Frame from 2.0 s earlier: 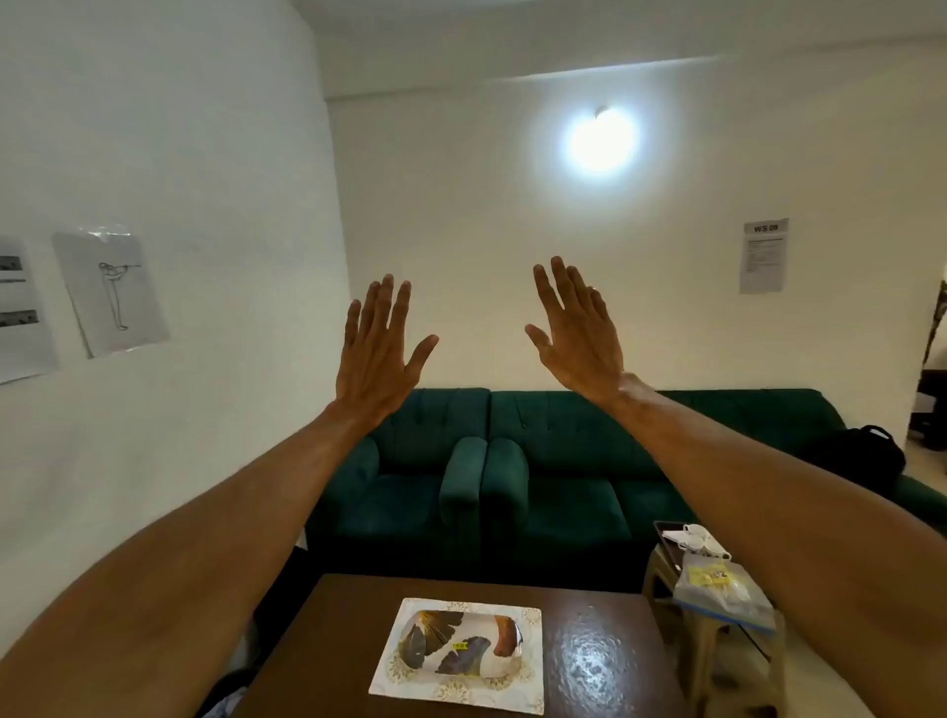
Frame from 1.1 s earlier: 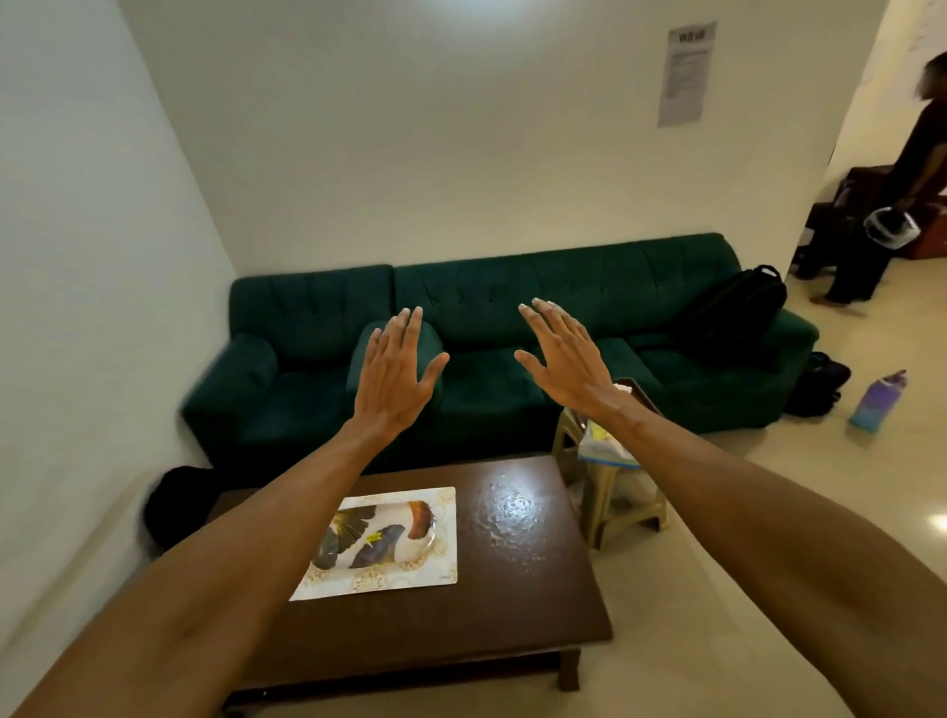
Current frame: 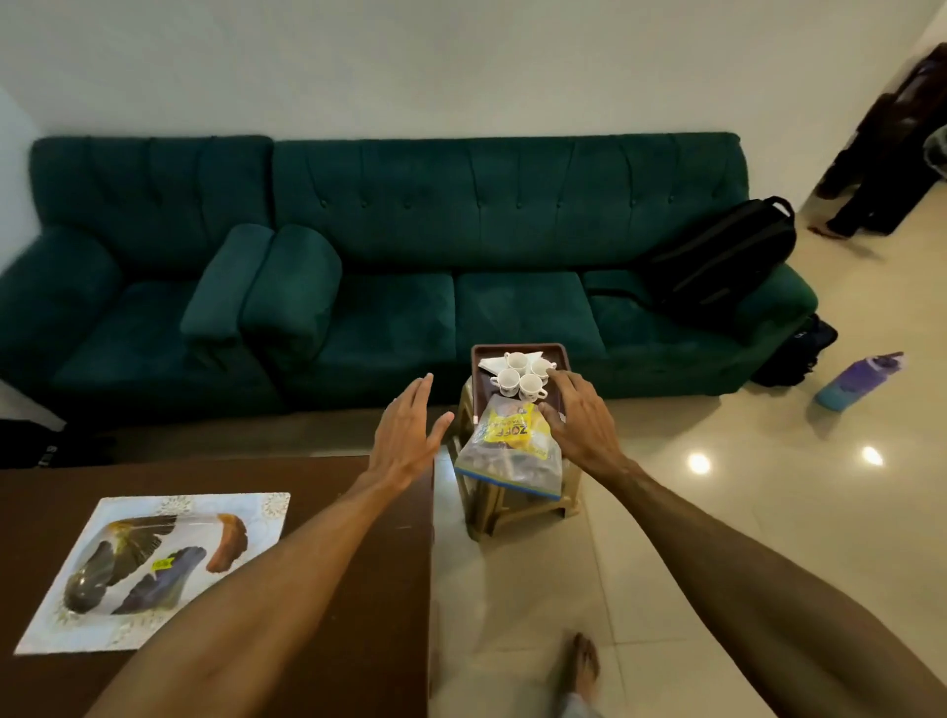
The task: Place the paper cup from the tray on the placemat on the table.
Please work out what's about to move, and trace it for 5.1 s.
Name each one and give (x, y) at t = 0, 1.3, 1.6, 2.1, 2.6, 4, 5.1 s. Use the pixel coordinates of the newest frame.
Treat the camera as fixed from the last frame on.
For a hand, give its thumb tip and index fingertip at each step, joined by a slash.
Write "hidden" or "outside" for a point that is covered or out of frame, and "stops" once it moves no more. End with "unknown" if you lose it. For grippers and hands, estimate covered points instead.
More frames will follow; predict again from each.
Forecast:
small white cup: (507, 380) (507, 380) (509, 380) (506, 373) (425, 473) (134, 561) (136, 543)
small white cup: (540, 369) (540, 369) (538, 367) (539, 356) (461, 437) (186, 550) (178, 536)
left hand: (449, 414)/(425, 374) (515, 392)/(498, 366) (516, 391)/(500, 369) (517, 380)/(497, 365) (444, 474)/(415, 465) (150, 567)/(124, 556) (231, 529)/(213, 507)
right hand: (541, 406)/(551, 373) (554, 379)/(540, 355) (550, 378)/(536, 361) (546, 370)/(537, 347) (468, 453)/(455, 424) (186, 571)/(183, 536) (260, 520)/(262, 482)

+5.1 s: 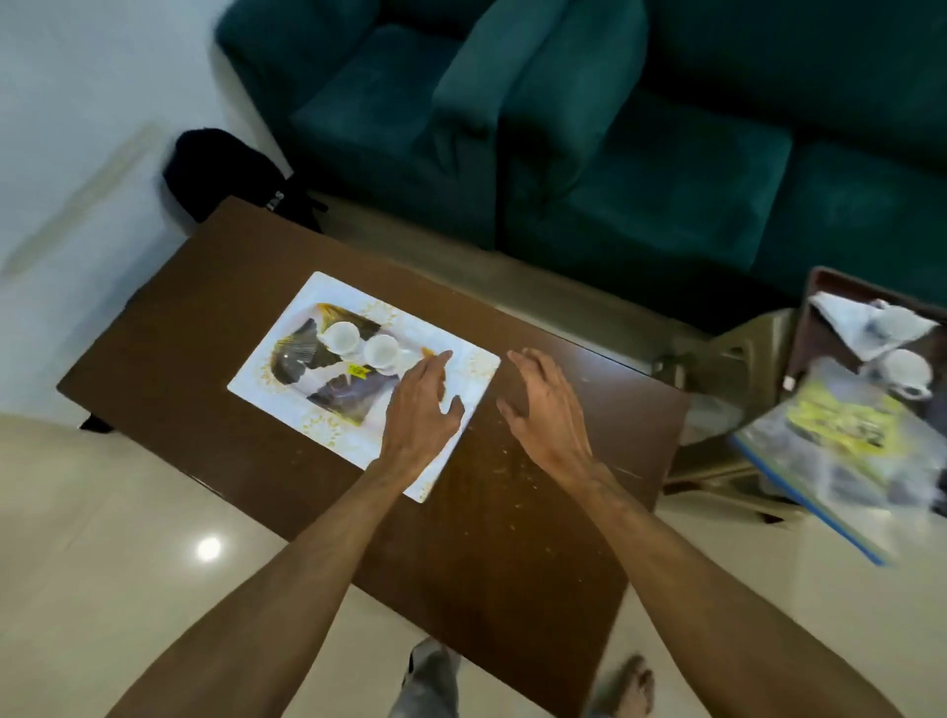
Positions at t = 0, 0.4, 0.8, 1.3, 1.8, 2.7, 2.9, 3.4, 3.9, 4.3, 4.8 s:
small white cup: (894, 323) (894, 323) (894, 323) (894, 323) (902, 328) (768, 386) (656, 447) (387, 564) (289, 461) (292, 395) (322, 379)
small white cup: (904, 372) (904, 372) (904, 372) (904, 372) (897, 368) (845, 387) (739, 434) (476, 531) (374, 450) (351, 408) (358, 391)
left hand: (460, 395)/(446, 354) (756, 483)/(741, 419) (900, 474)/(883, 406) (899, 361)/(912, 308) (868, 338)/(924, 320) (778, 415)/(777, 363) (671, 471)/(660, 415) (407, 587)/(374, 529) (303, 483)/(283, 438) (298, 415)/(293, 373) (325, 396)/(329, 357)
right hand: (496, 401)/(513, 351) (824, 503)/(845, 451) outside (943, 394)/outside (886, 373)/(908, 348) (841, 408)/(845, 364) (736, 460)/(739, 411) (454, 569)/(470, 499) (350, 478)/(375, 435) (328, 427)/(353, 385) (333, 399)/(365, 369)

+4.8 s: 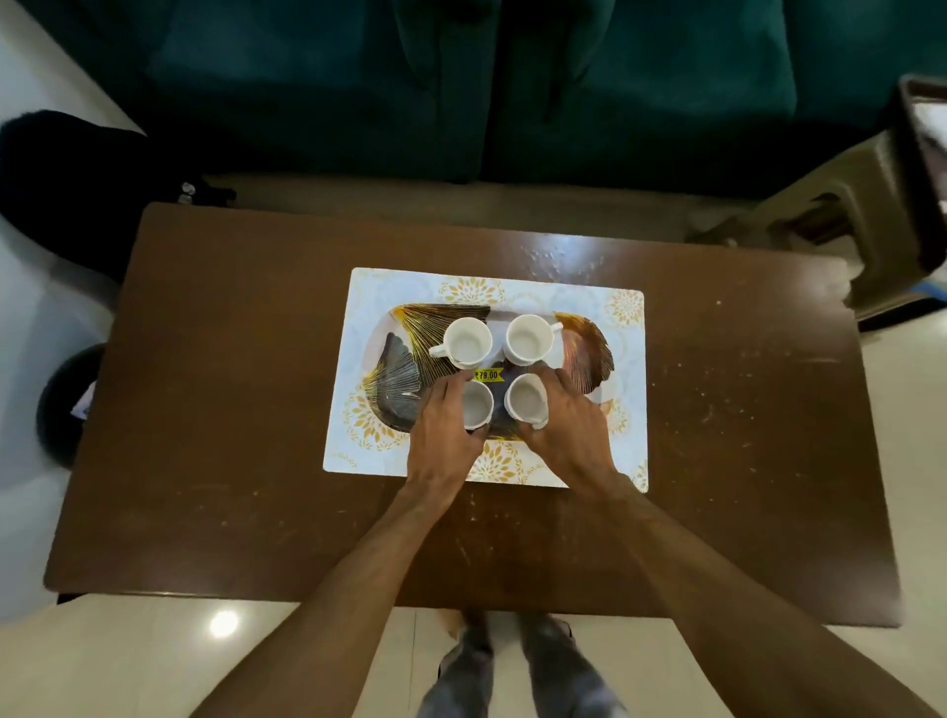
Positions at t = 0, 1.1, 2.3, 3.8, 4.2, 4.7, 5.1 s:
small white cup: (468, 342) (474, 340) (468, 324) stops
left hand: (491, 424)/(471, 373) (498, 364)/(472, 310) (491, 336)/(456, 304) (476, 346)/(448, 299) (482, 371)/(438, 327) (491, 423)/(461, 381) (486, 425)/(442, 385)
right hand: (509, 423)/(532, 368) (518, 357)/(546, 314) (514, 341)/(549, 304) (513, 343)/(549, 305) (514, 362)/(560, 326) (509, 423)/(537, 376) (505, 427)/(539, 385)

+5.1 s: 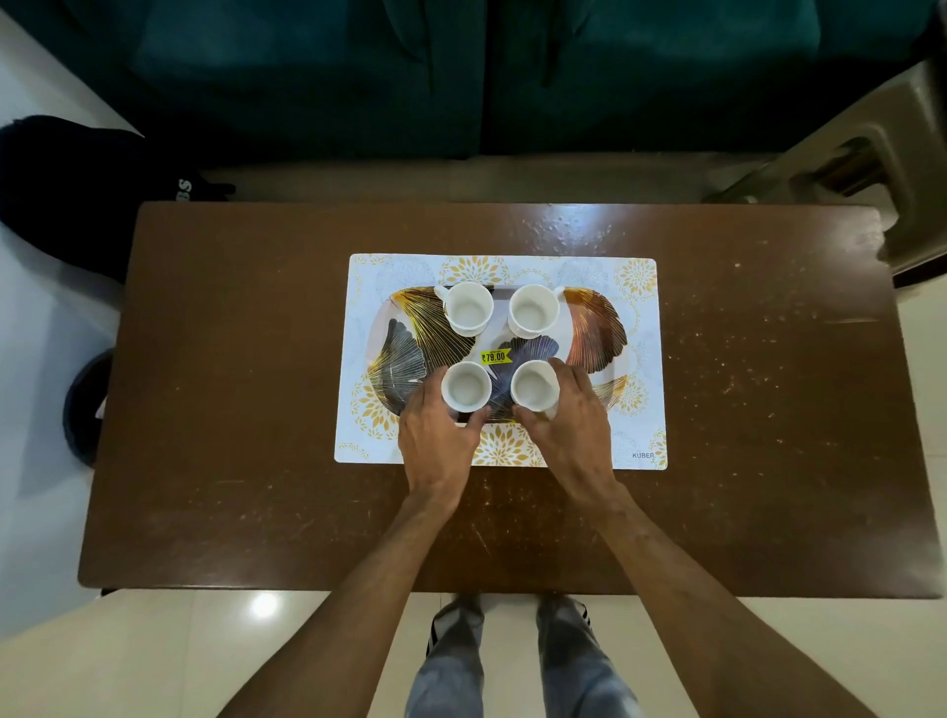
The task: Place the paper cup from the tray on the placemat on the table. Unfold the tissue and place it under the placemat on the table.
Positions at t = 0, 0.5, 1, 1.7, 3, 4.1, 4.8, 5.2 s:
left hand: (494, 408)/(447, 370) (486, 369)/(429, 331) (490, 322)/(453, 281) (490, 326)/(448, 279) (499, 406)/(464, 360) (943, 481)/(900, 404) outside outside
right hand: (514, 410)/(548, 364) (524, 353)/(573, 312) (520, 326)/(546, 281) (516, 327)/(551, 271) (518, 410)/(548, 359) outside outside outside

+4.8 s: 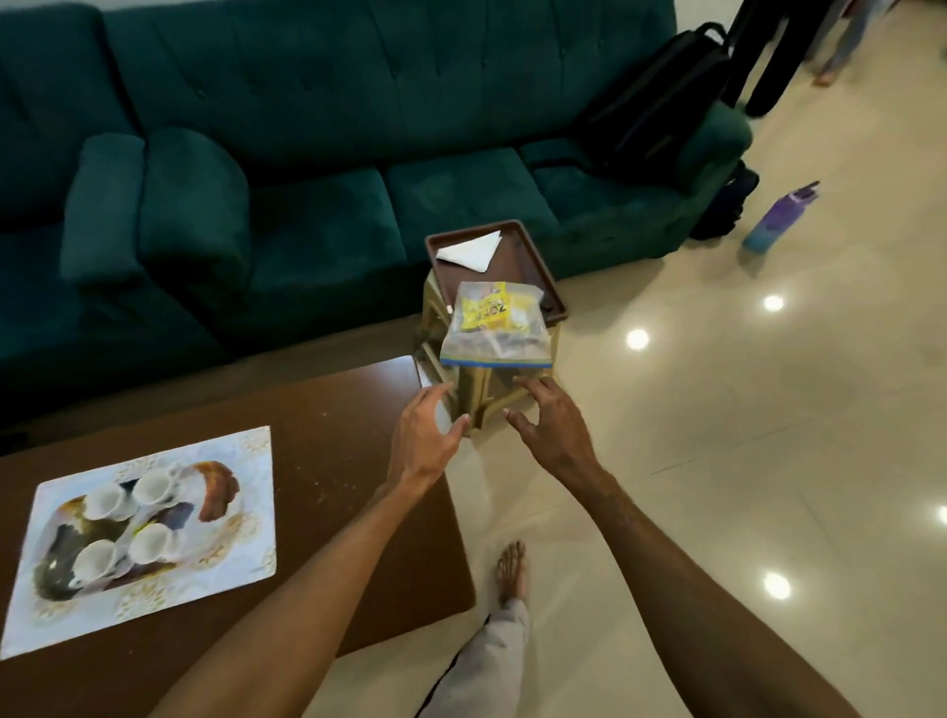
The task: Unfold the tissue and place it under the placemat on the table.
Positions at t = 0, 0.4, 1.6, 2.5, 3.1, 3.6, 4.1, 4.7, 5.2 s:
stack of folded white tissues: (473, 252) (473, 252) (472, 253) (458, 269) (304, 485) (164, 630) (116, 633) (115, 623) (115, 642)
left hand: (469, 420)/(451, 386) (498, 318)/(482, 300) (467, 258)/(450, 240) (451, 283)/(441, 281) (291, 497)/(262, 504) (162, 640)/(138, 647) (126, 639)/(109, 640) (128, 637)/(107, 615) (141, 626)/(136, 607)
right hand: (504, 414)/(516, 381) (541, 304)/(544, 287) (484, 252)/(476, 238) (468, 268)/(468, 264) (324, 469)/(319, 462) (196, 599)/(191, 584) (152, 610)/(154, 598) (181, 606)/(177, 581) (175, 610)/(164, 598)

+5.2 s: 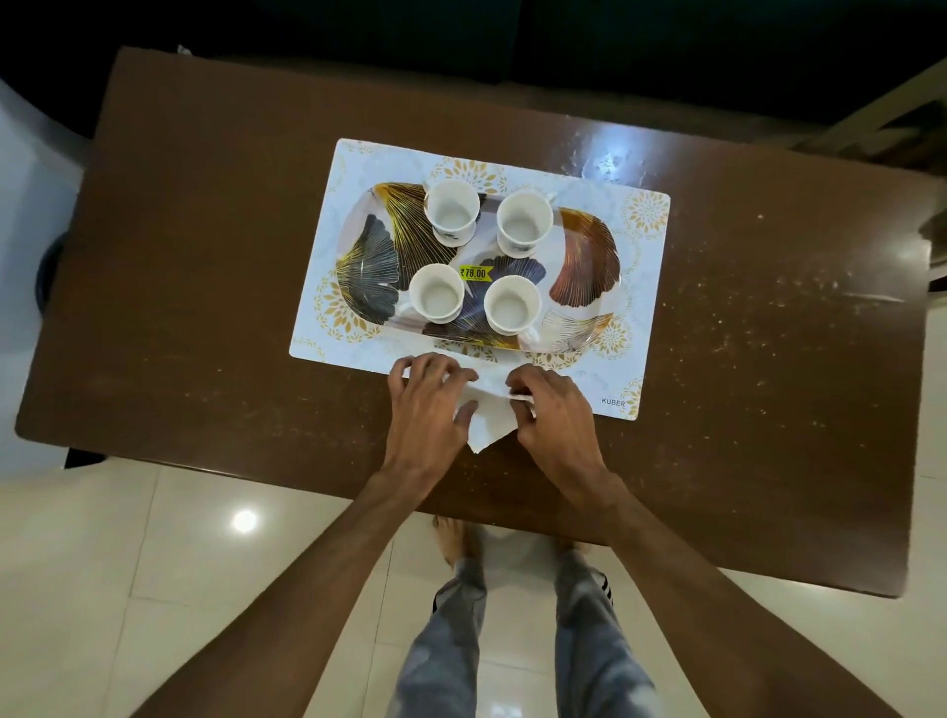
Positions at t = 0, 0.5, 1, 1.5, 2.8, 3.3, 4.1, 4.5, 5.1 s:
folded white tissue: (496, 392) (492, 389) (480, 405) (493, 413) (509, 430) (605, 420) (639, 310) (628, 317) (623, 317)
left hand: (471, 404)/(470, 377) (463, 396)/(463, 357) (458, 413)/(450, 401) (475, 402)/(462, 378) (491, 418)/(484, 400) (558, 421)/(546, 408) (603, 351)/(597, 358) (602, 346)/(602, 356) (586, 343)/(590, 351)
right hand: (520, 406)/(513, 385) (522, 410)/(528, 382) (511, 413)/(511, 400) (520, 399)/(514, 380) (539, 409)/(536, 400) (628, 390)/(637, 364) (624, 261)/(645, 233) (635, 300)/(629, 275) (631, 275)/(618, 255)

